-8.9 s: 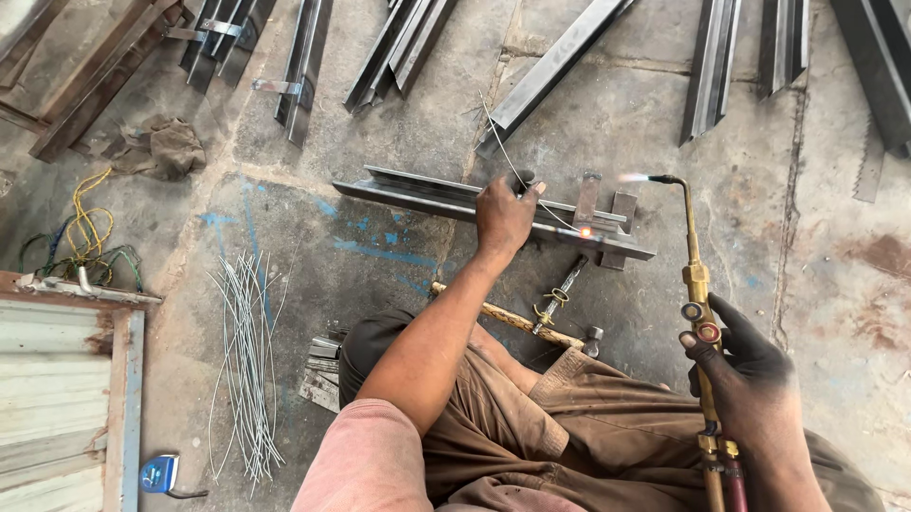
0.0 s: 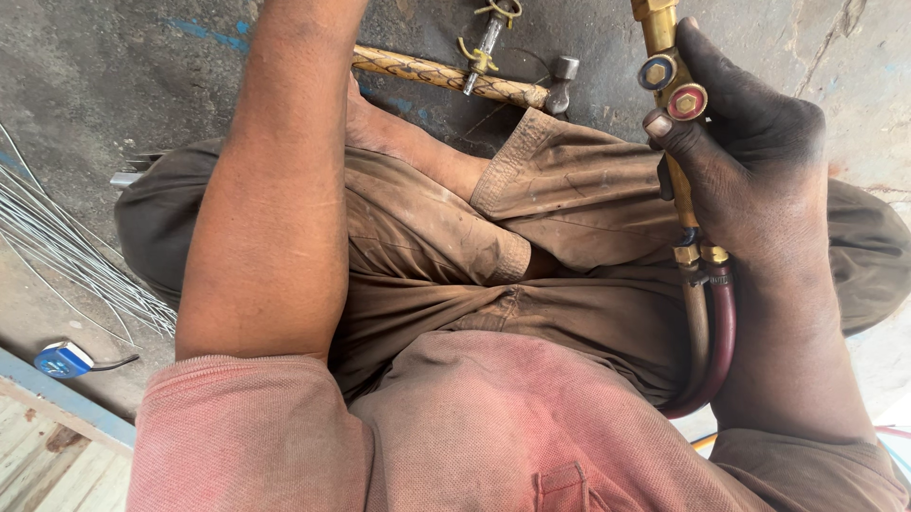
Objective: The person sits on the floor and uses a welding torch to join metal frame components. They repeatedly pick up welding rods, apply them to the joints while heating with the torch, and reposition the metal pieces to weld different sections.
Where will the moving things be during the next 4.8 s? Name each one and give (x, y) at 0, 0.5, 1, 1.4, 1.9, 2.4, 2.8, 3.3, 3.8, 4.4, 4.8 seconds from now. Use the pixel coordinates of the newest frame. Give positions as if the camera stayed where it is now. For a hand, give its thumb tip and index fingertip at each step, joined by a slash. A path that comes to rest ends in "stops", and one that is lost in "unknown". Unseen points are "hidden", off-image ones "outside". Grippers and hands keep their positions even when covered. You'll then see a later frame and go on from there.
brass welding torch: (666, 71) (677, 67) outside outside outside outside outside outside outside outside (893, 81)
right hand: (652, 119)/(688, 34) (661, 114)/(703, 22) (908, 110)/outside outside outside outside outside outside outside unknown

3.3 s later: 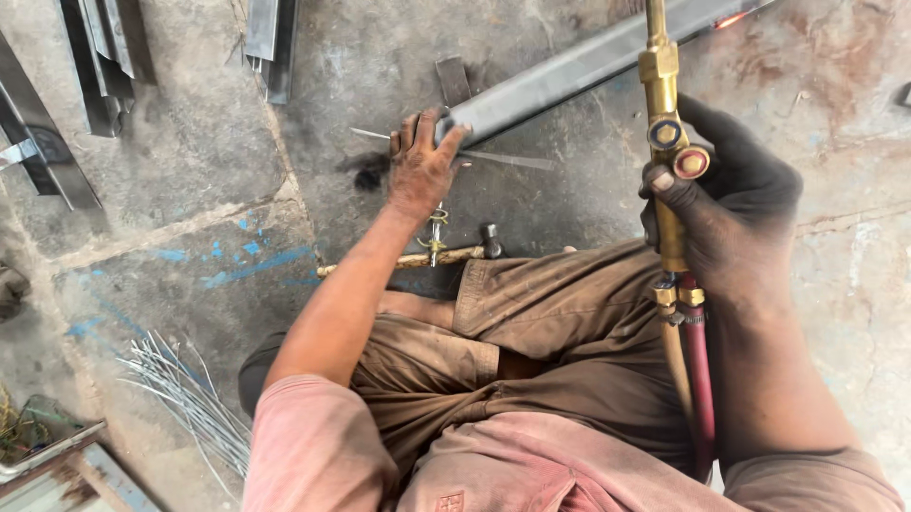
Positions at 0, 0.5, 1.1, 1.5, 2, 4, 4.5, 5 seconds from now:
brass welding torch: (665, 134) (649, 141) (655, 162) (657, 169) (647, 174) (680, 153) (637, 181) (630, 173)
thin welding rod: (455, 151) hidden hidden hidden (305, 403) hidden (394, 46) hidden
long steel channel frame section: (605, 57) (593, 51) (545, 58) stops
small flat metal strip: hidden hidden (341, 382) (341, 382) (344, 393) hidden (492, 60) hidden
left hand: (462, 166)/(461, 122) (450, 139)/(425, 88) unknown
right hand: (649, 174)/(672, 102) (633, 182)/(656, 111) unknown

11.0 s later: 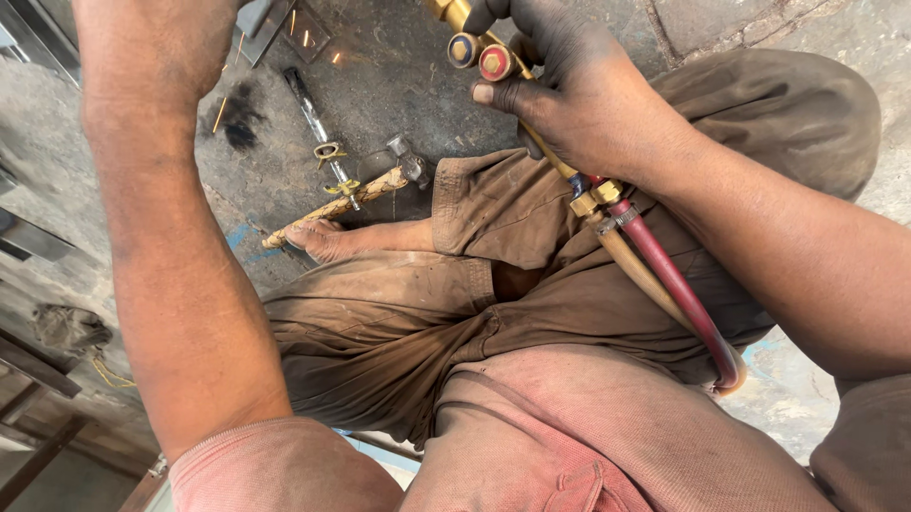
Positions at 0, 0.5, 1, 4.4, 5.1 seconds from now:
brass welding torch: (481, 40) (474, 58) (477, 43) (367, 120) (393, 149)
right hand: (472, 97)/(473, 39) (470, 108)/(464, 53) (470, 97)/(473, 25) (396, 167)/(368, 94) (421, 194)/(427, 153)

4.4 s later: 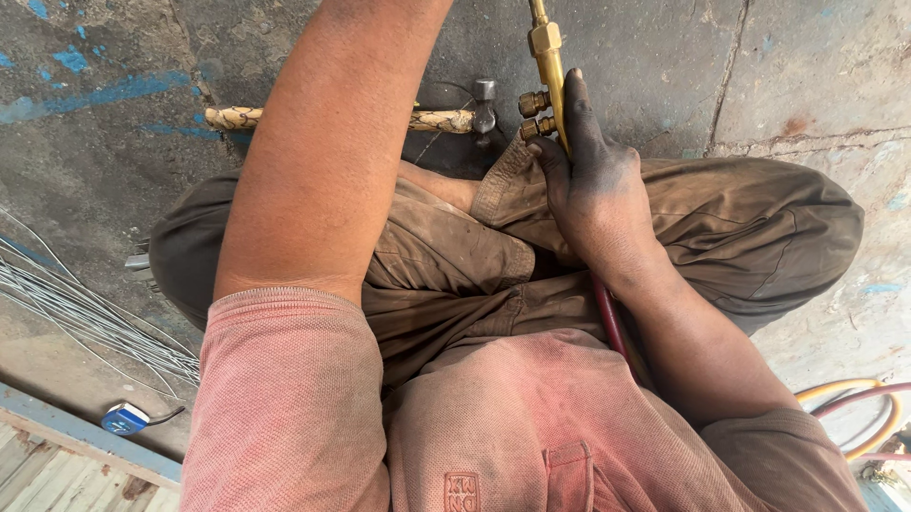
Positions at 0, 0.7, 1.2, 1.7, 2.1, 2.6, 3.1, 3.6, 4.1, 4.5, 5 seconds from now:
brass welding torch: (554, 88) (591, 134) (703, 115) (713, 115) (694, 122) (694, 123) (689, 126) (689, 123) stops
thin welding rod: hidden hidden hidden (600, 70) (600, 76) (590, 69) (584, 71) (584, 70) (587, 66) (590, 70) (581, 63)
right hand: (542, 144)/(582, 71) (587, 186)/(618, 157) (689, 153)/(714, 94) (705, 158)/(705, 102) (686, 166)/(684, 111) (686, 170)/(681, 110) (682, 170)/(678, 111) (680, 168)/(682, 108) stops

